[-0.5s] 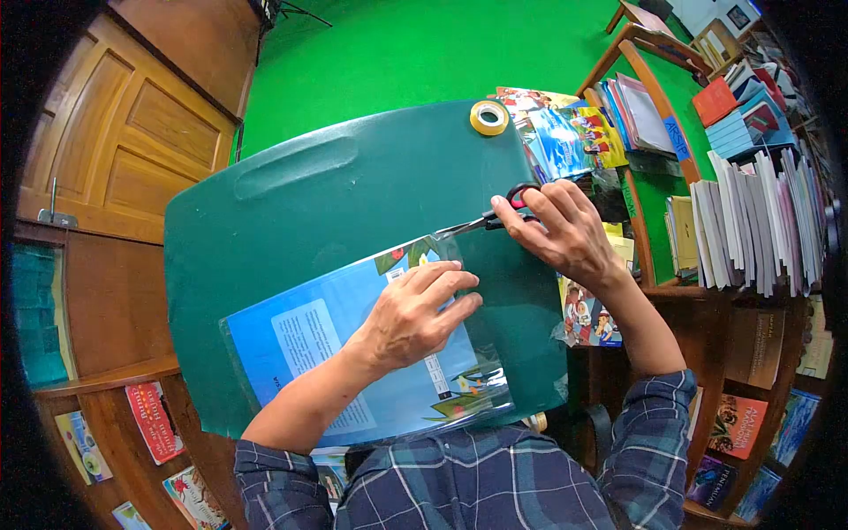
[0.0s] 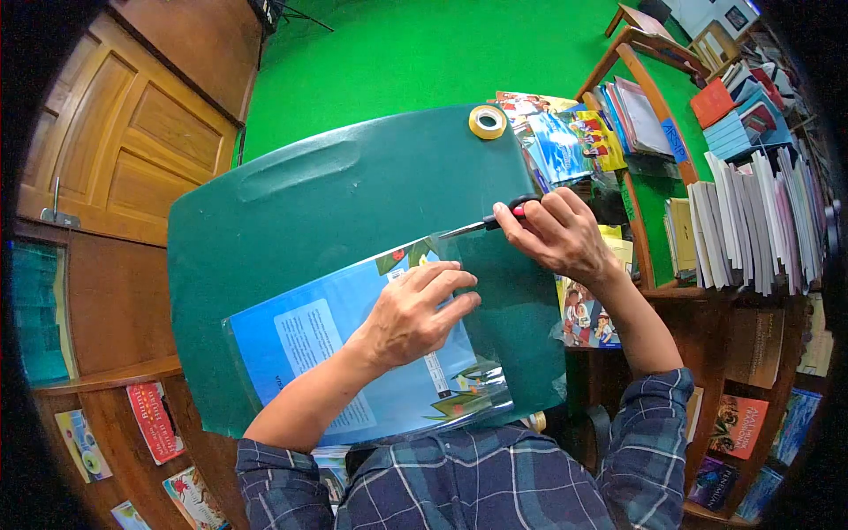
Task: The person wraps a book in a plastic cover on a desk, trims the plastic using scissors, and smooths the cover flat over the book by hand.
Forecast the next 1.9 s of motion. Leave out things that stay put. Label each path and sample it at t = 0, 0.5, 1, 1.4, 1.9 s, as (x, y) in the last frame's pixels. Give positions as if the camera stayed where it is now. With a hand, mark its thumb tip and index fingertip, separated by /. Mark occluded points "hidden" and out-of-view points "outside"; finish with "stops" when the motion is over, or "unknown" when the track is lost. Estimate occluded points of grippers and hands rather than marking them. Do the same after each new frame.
black and pink scissors: (492, 221) (481, 198) (462, 212) (475, 225) (475, 225)
left hand: (456, 304)/(469, 297) (444, 296)/(447, 281) (434, 331)/(428, 304) (422, 402)/(409, 364) (228, 320)/(217, 282)
right hand: (520, 220)/(503, 209) (515, 207)/(498, 184) (460, 230)/(441, 215) (413, 294)/(391, 288) (401, 350)/(372, 333)

